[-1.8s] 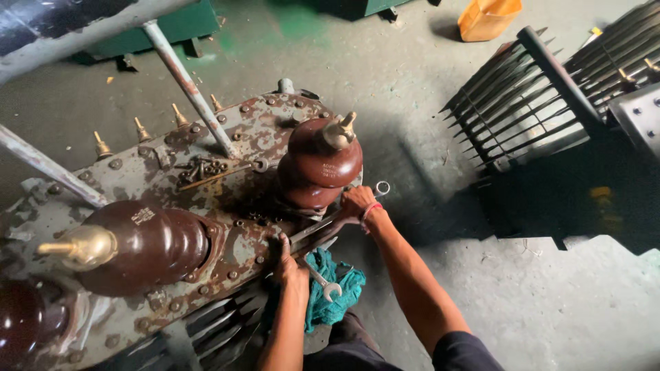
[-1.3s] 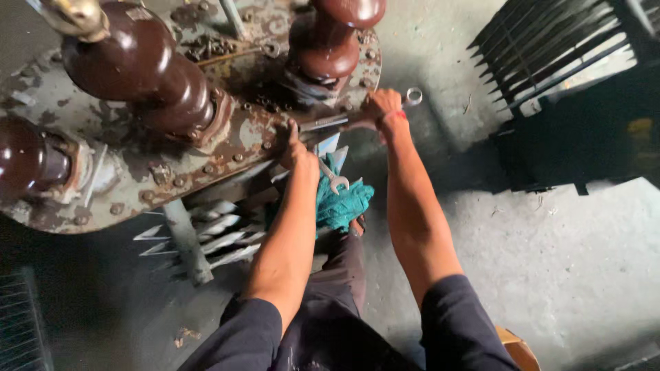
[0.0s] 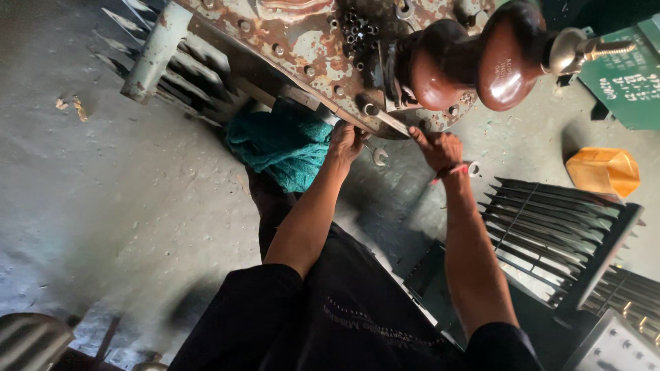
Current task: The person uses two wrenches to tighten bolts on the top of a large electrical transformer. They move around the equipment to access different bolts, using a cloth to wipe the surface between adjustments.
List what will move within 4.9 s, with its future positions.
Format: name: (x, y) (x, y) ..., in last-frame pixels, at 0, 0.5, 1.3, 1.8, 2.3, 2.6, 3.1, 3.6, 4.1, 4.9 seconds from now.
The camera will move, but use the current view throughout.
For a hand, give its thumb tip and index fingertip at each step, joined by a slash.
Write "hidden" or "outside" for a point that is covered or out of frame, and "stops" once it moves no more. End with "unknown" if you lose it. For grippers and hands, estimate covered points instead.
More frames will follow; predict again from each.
long ring wrench: (421, 138) (396, 157) (390, 177) (383, 198) (381, 214) (382, 214) (384, 213) (381, 211) (381, 210) (378, 218)
open-end wrench: (366, 144) hidden hidden (380, 184) (374, 195) (374, 196) (379, 196) (375, 193) (376, 194) (371, 201)
left hand: (359, 106)/(361, 112) (345, 124)/(353, 131) (355, 108)/(350, 127) (346, 74)/(351, 59) (364, 155)/(369, 155) (358, 157)/(363, 157) (344, 133)/(346, 131) (345, 111)/(347, 103) stops
right hand: (408, 126)/(423, 138) (388, 154)/(394, 175) (367, 183)/(376, 186) (371, 204)/(383, 216) (376, 217)/(382, 218) (379, 218)/(385, 220) (376, 214)/(387, 222) (373, 214)/(380, 216) (375, 214)/(383, 218) (370, 221)/(378, 223)

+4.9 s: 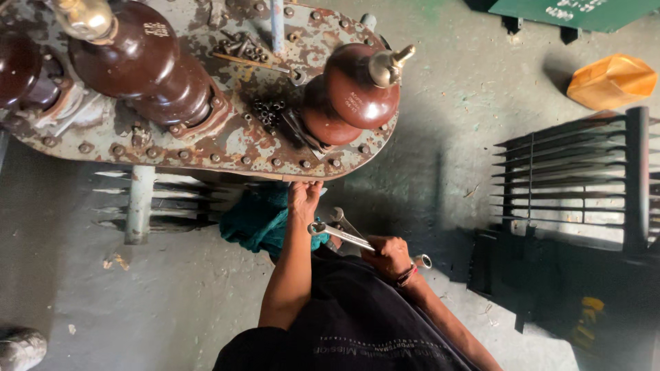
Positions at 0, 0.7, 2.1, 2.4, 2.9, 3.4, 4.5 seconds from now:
long ring wrench: (369, 245) (371, 243) (370, 240) (372, 241) (369, 235) (360, 221) (358, 199)
open-end wrench: (356, 233) (357, 231) (357, 227) (359, 228) (358, 223) (321, 218) hidden
left hand: (301, 164)/(306, 163) (300, 166)/(309, 161) (305, 166)/(305, 155) (302, 161)/(310, 157) (306, 167)/(309, 161) (300, 197)/(309, 192) (321, 171)/(321, 179)
right hand: (363, 252)/(371, 250) (366, 248)/(373, 248) (362, 245)/(372, 247) (364, 245)/(373, 246) (361, 240)/(371, 244) (350, 230)/(354, 235) (357, 192)/(370, 204)

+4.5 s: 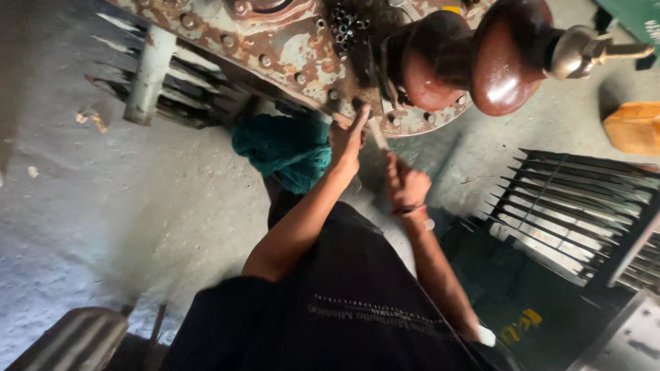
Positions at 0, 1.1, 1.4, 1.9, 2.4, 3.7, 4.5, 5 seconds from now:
long ring wrench: (390, 160) (386, 153) (409, 135) (382, 159) (412, 124) (381, 140) (395, 120) (415, 131)
left hand: (364, 115)/(357, 122) (362, 94)/(337, 107) (363, 93)/(332, 101) (358, 85)/(337, 93) (359, 91)/(345, 106) (361, 69)/(375, 56) (373, 68)/(356, 68) (371, 73)/(344, 71)
right hand: (394, 154)/(399, 169) (394, 132)/(394, 130) (389, 120)/(401, 133) (383, 131)/(387, 127) (379, 126)/(393, 135) (390, 121)/(402, 109) (388, 105)/(395, 98) (393, 120)/(396, 115)

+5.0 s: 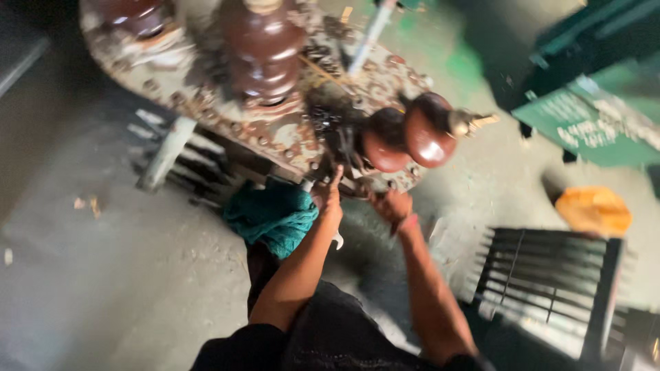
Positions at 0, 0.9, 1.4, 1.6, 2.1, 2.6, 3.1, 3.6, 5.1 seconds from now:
long ring wrench: (382, 201) (375, 209) (338, 225) (384, 192) (387, 184) (389, 190) (379, 221) (390, 203) (378, 188)
open-end wrench: (334, 227) (324, 224) (325, 224) (326, 223) (326, 221) (332, 227) (337, 231) (333, 228) (320, 229)
left hand: (344, 159)/(323, 159) (336, 173)/(322, 183) (332, 170)/(319, 179) (332, 171)/(323, 182) (331, 168)/(318, 175) (340, 171)/(316, 178) (342, 175)/(326, 183) (340, 173)/(338, 176) (325, 179)/(321, 178)
right hand: (363, 192)/(365, 190) (358, 192)/(366, 205) (348, 202)/(355, 220) (353, 195)/(375, 208) (361, 189)/(379, 193) (363, 195)/(385, 189) (363, 210)/(377, 217) (369, 203)/(388, 205) (380, 197)/(400, 201)

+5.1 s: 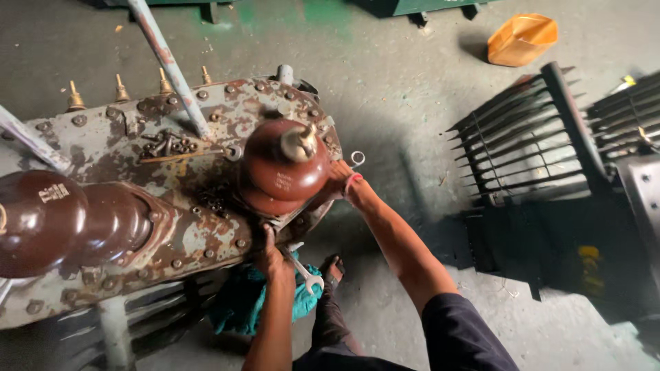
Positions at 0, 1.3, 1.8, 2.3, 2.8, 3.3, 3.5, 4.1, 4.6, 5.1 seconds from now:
long ring wrench: (315, 196) (317, 205) (321, 188) (330, 241) (326, 220) (322, 201) (326, 203) (351, 233) (355, 204) (367, 204)
open-end wrench: (299, 267) (296, 272) (300, 250) (302, 263) (299, 255) (296, 246) (299, 247) (327, 266) (327, 229) (329, 224)
left hand: (266, 225)/(265, 222) (265, 228)/(263, 223) (263, 203)/(263, 209) (270, 222)/(265, 223) (265, 228)/(262, 231) (258, 190)/(256, 197) (264, 196)/(262, 218) (295, 244)/(300, 241) (293, 221)/(298, 216) (293, 217)/(302, 210)
right hand: (322, 203)/(341, 190) (313, 208)/(330, 189) (314, 186)/(334, 179) (320, 252)/(347, 244) (321, 235)/(347, 219) (312, 209)/(340, 195) (316, 216)/(344, 204) (352, 234)/(360, 235) (354, 205)/(360, 211) (368, 208)/(382, 208)

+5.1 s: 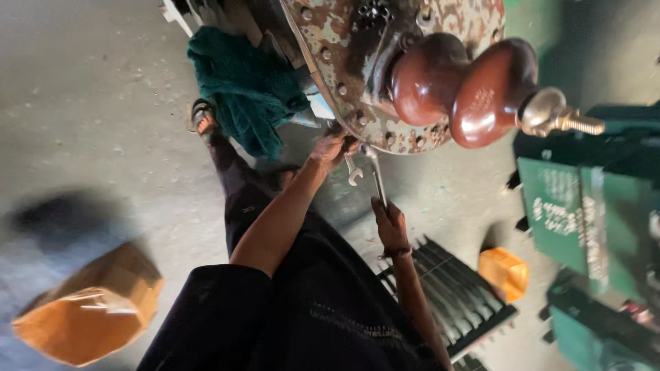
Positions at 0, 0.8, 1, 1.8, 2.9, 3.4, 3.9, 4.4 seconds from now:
long ring wrench: (382, 196) (400, 147) (400, 148) (371, 163) (427, 125) (402, 144) (356, 182) (357, 216)
open-end wrench: (350, 161) (363, 152) (360, 154) (357, 173) (359, 151) (357, 152) (349, 184) (343, 193)
left hand: (350, 119)/(358, 127) (362, 114)/(365, 115) (367, 118)/(364, 125) (348, 134)/(354, 133) (359, 116)/(359, 118) (356, 113)/(360, 116) (337, 147)/(337, 147) (361, 38)/(354, 30)
right hand: (378, 198)/(380, 211) (415, 160)/(412, 180) (410, 156)/(414, 175) (385, 173)/(387, 189) (436, 141)/(432, 155) (419, 149)/(420, 159) (347, 208)/(353, 211) (342, 231)/(347, 243)

